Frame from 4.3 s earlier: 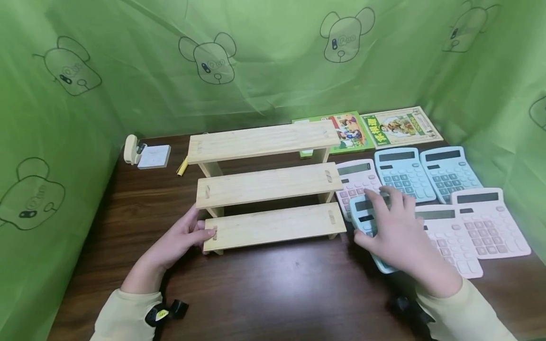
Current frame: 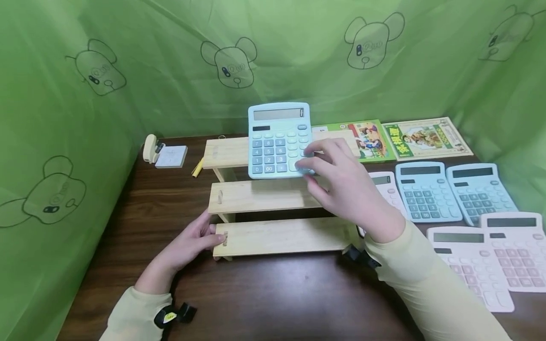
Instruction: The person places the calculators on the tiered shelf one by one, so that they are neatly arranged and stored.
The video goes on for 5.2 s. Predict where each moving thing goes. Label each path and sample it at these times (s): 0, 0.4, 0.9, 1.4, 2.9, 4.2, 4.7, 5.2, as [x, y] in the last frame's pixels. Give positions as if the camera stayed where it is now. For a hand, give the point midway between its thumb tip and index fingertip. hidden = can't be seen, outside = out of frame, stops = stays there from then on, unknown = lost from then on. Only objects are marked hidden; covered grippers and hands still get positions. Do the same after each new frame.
light blue calculator: [280, 141] [273, 139] [264, 138] [256, 138] hidden [247, 140] stops
right hand: [303, 171] [300, 170] [294, 174] [285, 181] unknown

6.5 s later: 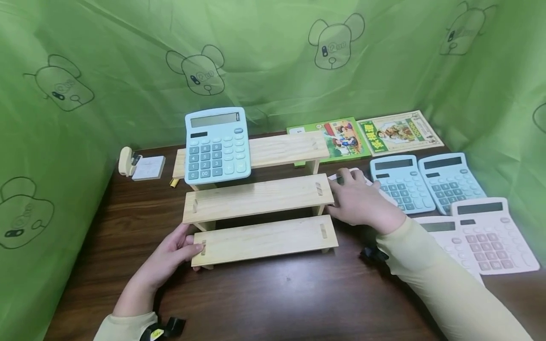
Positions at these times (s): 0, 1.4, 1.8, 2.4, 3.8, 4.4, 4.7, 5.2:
pink calculator: [360, 198] [366, 178] [376, 168] [370, 165] [320, 153] [314, 148] [312, 150] [303, 148]
right hand: [326, 192] [344, 162] [356, 150] [350, 153] [304, 159] [297, 160] [296, 162] [291, 170]

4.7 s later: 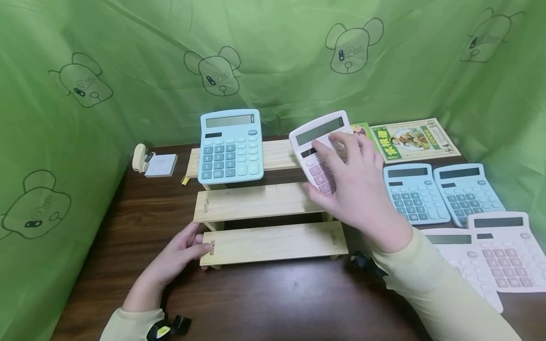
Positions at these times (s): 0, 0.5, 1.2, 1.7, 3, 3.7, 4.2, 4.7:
pink calculator: [328, 154] [317, 153] [305, 150] [305, 149] [300, 141] stops
right hand: [310, 166] [305, 174] [314, 179] [312, 176] [308, 170] [307, 168] [307, 168] [340, 171]

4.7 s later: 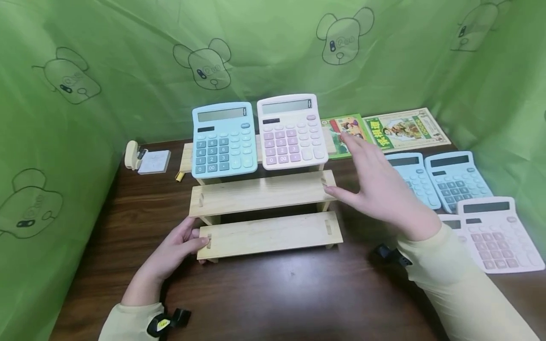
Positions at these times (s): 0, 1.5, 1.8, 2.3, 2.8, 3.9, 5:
light blue calculator: [409, 182] [404, 182] [403, 182] [398, 182] [389, 182] [364, 186] [362, 183]
right hand: [333, 163] [382, 165] [379, 166] [373, 167] [366, 169] [347, 175] [347, 182]

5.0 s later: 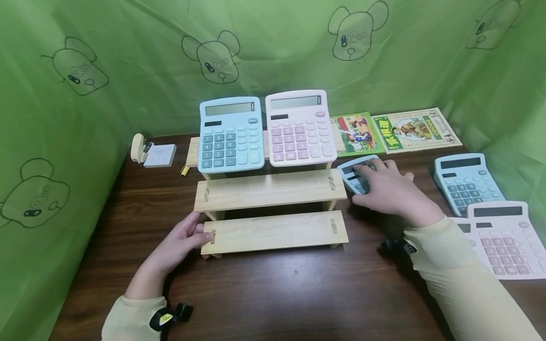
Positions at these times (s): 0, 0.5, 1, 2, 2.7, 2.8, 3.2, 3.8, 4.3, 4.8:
light blue calculator: [370, 183] [381, 174] [371, 189] [347, 203] [321, 207] [319, 206] [306, 206] [297, 204] [282, 197] [268, 191]
right hand: [355, 181] [364, 174] [353, 192] [327, 213] [306, 220] [303, 218] [287, 214] [283, 221] [291, 216] [290, 217]

